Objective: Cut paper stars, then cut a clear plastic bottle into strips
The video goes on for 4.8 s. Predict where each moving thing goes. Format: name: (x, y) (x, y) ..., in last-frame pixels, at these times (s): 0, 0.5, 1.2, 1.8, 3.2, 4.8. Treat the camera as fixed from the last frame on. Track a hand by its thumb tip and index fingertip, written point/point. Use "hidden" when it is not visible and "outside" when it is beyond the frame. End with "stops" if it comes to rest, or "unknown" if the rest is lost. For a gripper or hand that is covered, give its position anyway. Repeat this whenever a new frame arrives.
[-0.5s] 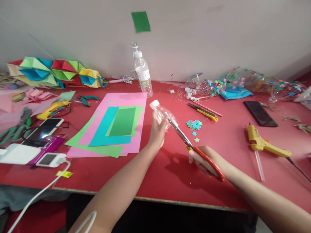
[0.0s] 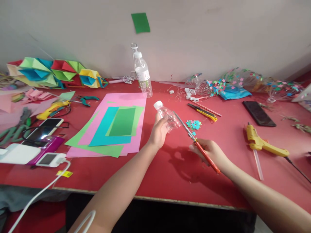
red-handled scissors: (195, 141) (192, 144) (193, 141) (192, 149) stops
cut clear plastic bottle top with white cap: (167, 116) (167, 117) (162, 116) (158, 116) (159, 116) (162, 116)
left hand: (167, 114)/(166, 111) (168, 115)/(166, 112) (163, 115)/(161, 112) (158, 110)/(159, 112) (160, 110)/(159, 111) (164, 112)/(160, 108)
right hand: (187, 148)/(198, 153) (185, 152)/(202, 153) (185, 149)/(201, 152) (185, 159)/(202, 161) (185, 155)/(197, 161) (183, 154)/(194, 162)

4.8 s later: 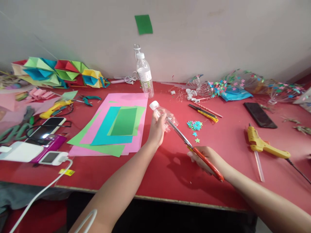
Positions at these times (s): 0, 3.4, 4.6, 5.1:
red-handled scissors: (193, 149) (188, 141) (194, 110) (189, 117)
cut clear plastic bottle top with white cap: (164, 116) (164, 119) (163, 73) (159, 76)
left hand: (165, 112)/(162, 108) (163, 115)/(161, 113) (166, 67)/(163, 69) (162, 70)/(160, 69)
right hand: (184, 154)/(195, 162) (182, 145)/(191, 155) (187, 112)/(190, 130) (179, 119)/(188, 133)

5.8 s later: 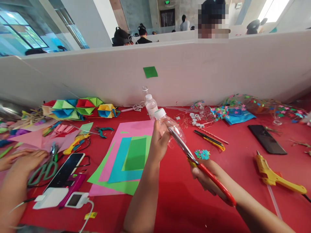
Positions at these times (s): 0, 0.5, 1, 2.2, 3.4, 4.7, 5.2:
red-handled scissors: (197, 164) (199, 164) (201, 165) (201, 164) (202, 160) (202, 152) (200, 153)
left hand: (173, 126)/(170, 120) (175, 127)/(172, 120) (176, 129)/(172, 120) (179, 132)/(175, 122) (177, 132)/(173, 121) (171, 129)/(172, 121) (172, 130)/(171, 122)
right hand: (191, 168)/(200, 179) (192, 170)/(203, 178) (193, 171)/(205, 178) (196, 168)/(202, 178) (192, 164)/(203, 175) (193, 158)/(202, 164) (191, 160)/(202, 165)

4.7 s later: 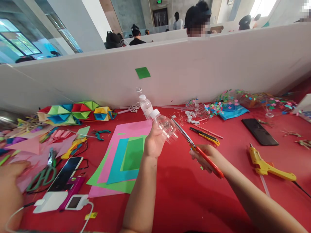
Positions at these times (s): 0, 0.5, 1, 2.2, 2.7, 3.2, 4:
red-handled scissors: (195, 148) (193, 148) (195, 147) (193, 158) stops
cut clear plastic bottle top with white cap: (164, 126) (163, 126) (164, 124) (156, 124) (157, 124) (156, 123) (159, 125)
left hand: (162, 127)/(164, 119) (164, 127)/(164, 120) (165, 125)/(165, 119) (158, 120)/(157, 118) (159, 120)/(158, 118) (158, 120)/(155, 118) (162, 121)/(160, 119)
right hand: (186, 154)/(196, 159) (184, 155)/(196, 159) (185, 154)/(195, 159) (188, 167)/(199, 170) (187, 165)/(198, 170) (183, 165)/(196, 170) (184, 163)/(197, 170)

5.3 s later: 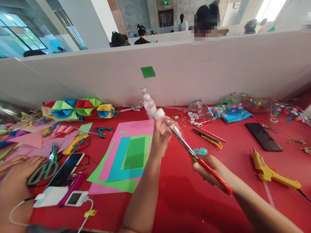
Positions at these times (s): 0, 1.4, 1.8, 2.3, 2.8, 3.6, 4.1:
red-handled scissors: (198, 160) (200, 159) (199, 158) (200, 157) (199, 155) (198, 155) (206, 143)
cut clear plastic bottle top with white cap: (167, 126) (170, 126) (170, 126) (171, 127) (172, 127) (170, 126) (177, 129)
left hand: (174, 125)/(169, 120) (176, 128)/(173, 120) (176, 128)/(173, 122) (177, 129)/(173, 121) (178, 130)/(174, 122) (175, 126)/(171, 120) (180, 129)/(177, 122)
right hand: (190, 165)/(201, 172) (192, 163)/(204, 172) (192, 162)/(199, 174) (193, 159)/(199, 172) (191, 159)/(198, 170) (192, 158)/(197, 172) (194, 150)/(201, 155)

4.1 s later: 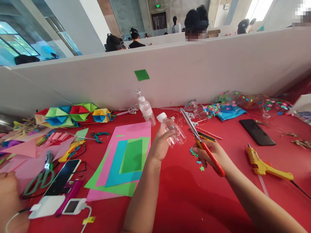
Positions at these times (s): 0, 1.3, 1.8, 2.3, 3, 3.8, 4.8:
red-handled scissors: (201, 142) (196, 134) (196, 135) (193, 136) (186, 157) (186, 155) (186, 154)
cut clear plastic bottle top with white cap: (172, 129) (181, 133) (180, 134) (178, 133) (144, 127) (152, 127) (152, 127)
left hand: (175, 129)/(172, 122) (171, 130)/(182, 123) (178, 135)/(182, 124) (181, 131)/(180, 124) (144, 120)/(143, 121) (153, 121)/(151, 121) (153, 121)/(150, 120)
right hand: (189, 149)/(197, 154) (196, 140)/(205, 141) (195, 141)/(204, 142) (191, 143)/(200, 144) (179, 169)/(194, 165) (179, 163)/(193, 167) (177, 162)/(191, 166)

